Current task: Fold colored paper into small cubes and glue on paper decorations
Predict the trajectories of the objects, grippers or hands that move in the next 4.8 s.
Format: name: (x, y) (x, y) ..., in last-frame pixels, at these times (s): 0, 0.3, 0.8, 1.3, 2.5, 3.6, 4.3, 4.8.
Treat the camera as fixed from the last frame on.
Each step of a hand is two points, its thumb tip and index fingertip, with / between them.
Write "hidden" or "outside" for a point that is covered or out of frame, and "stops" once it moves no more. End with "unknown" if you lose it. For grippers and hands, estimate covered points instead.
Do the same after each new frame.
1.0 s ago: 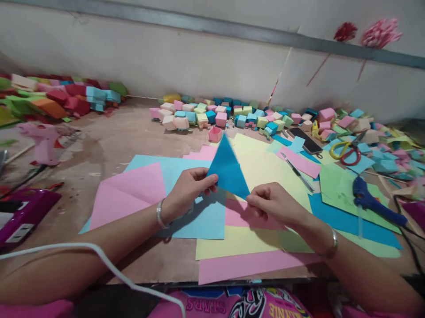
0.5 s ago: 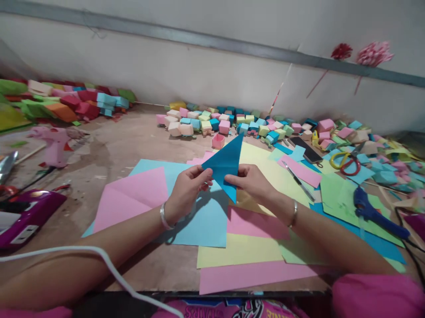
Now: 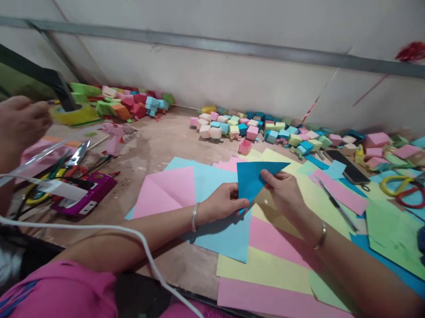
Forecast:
blue folded paper square: (254, 178) (255, 171) (249, 172) (251, 171) (248, 185) (250, 175) (256, 176) (275, 181)
left hand: (252, 204)/(247, 203) (248, 193)/(242, 195) (245, 191)/(239, 197) (244, 186)/(240, 183) (237, 175)/(241, 182) (242, 187)/(242, 190) (245, 185)/(242, 175) (250, 195)/(249, 177)
right hand: (261, 172)/(267, 182) (268, 166)/(270, 176) (271, 165)/(272, 171) (272, 163)/(273, 168) (267, 168)/(268, 175) (272, 167)/(270, 174) (277, 180)/(269, 176) (284, 185)/(280, 182)

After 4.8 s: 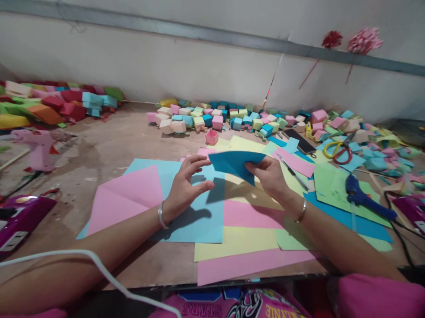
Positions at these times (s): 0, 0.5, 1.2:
blue folded paper square: (237, 164) (228, 176) (227, 177)
left hand: (215, 182)/(213, 166) (214, 174)/(207, 180) (207, 171)/(206, 166)
right hand: (245, 167)/(243, 165) (239, 177)/(244, 180) (243, 172)/(240, 169)

